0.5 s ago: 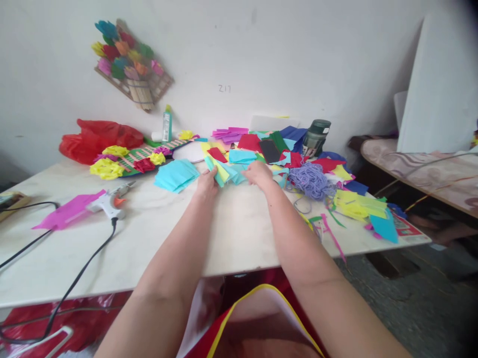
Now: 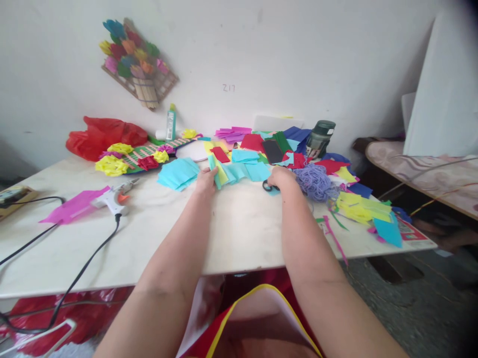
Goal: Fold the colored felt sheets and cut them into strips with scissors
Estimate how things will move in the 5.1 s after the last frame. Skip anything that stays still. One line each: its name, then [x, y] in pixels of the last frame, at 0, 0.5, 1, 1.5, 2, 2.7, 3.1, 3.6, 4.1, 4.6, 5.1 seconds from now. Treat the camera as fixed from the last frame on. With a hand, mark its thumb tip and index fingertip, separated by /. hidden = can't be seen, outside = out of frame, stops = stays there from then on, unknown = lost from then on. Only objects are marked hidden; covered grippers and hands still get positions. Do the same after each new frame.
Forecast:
black-handled scissors: [270, 174] [269, 168] [254, 166] [246, 178] [242, 181] [236, 181] stops
left hand: [220, 166]/[218, 166] [218, 164]/[215, 165] [215, 164]/[213, 166] [211, 164]/[210, 163] stops

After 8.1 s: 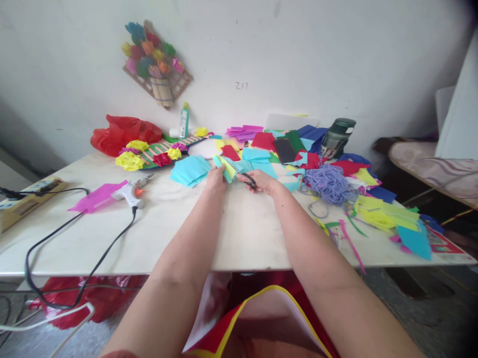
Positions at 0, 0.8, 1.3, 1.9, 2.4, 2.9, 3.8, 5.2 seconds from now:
black-handled scissors: [241, 176] [241, 175] [242, 175] [240, 175] [240, 175] [240, 175] [257, 178] [249, 175]
right hand: [235, 176]/[243, 183] [234, 177]/[246, 183] [235, 176]/[243, 183] [234, 175]/[242, 183] [233, 175]/[240, 182] [233, 177]/[242, 182] [255, 176]/[257, 189] [243, 172]/[243, 182]

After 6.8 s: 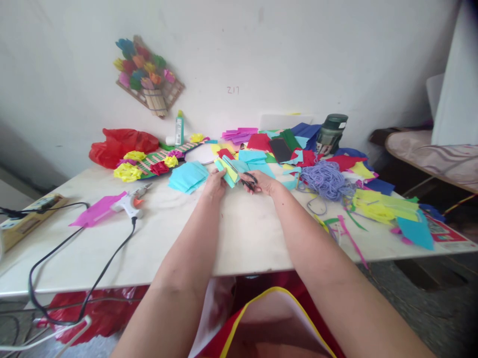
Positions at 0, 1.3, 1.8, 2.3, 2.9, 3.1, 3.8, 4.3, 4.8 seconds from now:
black-handled scissors: [243, 178] [253, 158] [243, 163] [243, 163] [240, 167] [240, 167] [250, 176] stops
right hand: [237, 175]/[243, 183] [244, 163]/[249, 159] [239, 175]/[242, 168] [239, 177]/[240, 167] [238, 179]/[238, 169] [237, 179]/[238, 169] [247, 173]/[249, 181] [253, 177]/[254, 186] [247, 177]/[250, 186]

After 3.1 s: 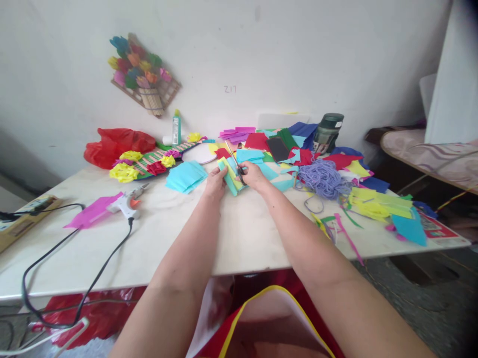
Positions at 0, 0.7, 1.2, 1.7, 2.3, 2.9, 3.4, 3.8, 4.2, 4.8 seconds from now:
black-handled scissors: [238, 166] [248, 175] [251, 178] [248, 177] [242, 179] [239, 178] stops
left hand: [230, 166]/[229, 166] [223, 166]/[222, 165] [222, 165]/[220, 164] [222, 167]/[221, 165] [222, 166]/[219, 162] [221, 167]/[219, 163] [221, 166]/[218, 164] stops
right hand: [235, 179]/[235, 169] [245, 172]/[247, 180] [250, 177]/[252, 186] [245, 177]/[248, 185] [236, 178]/[242, 184] [233, 180]/[242, 184] stops

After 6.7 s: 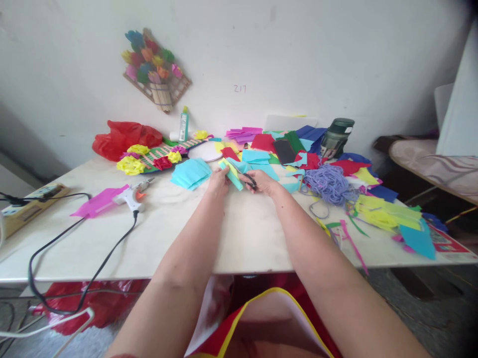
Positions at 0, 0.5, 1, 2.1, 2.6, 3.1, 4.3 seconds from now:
black-handled scissors: [243, 177] [245, 178] [246, 178] [246, 164] [244, 164] [243, 163] [253, 169]
right hand: [236, 178]/[245, 182] [239, 174]/[243, 181] [239, 174]/[245, 181] [239, 175]/[242, 167] [240, 174]/[241, 167] [239, 174]/[240, 165] [246, 169]/[251, 173]

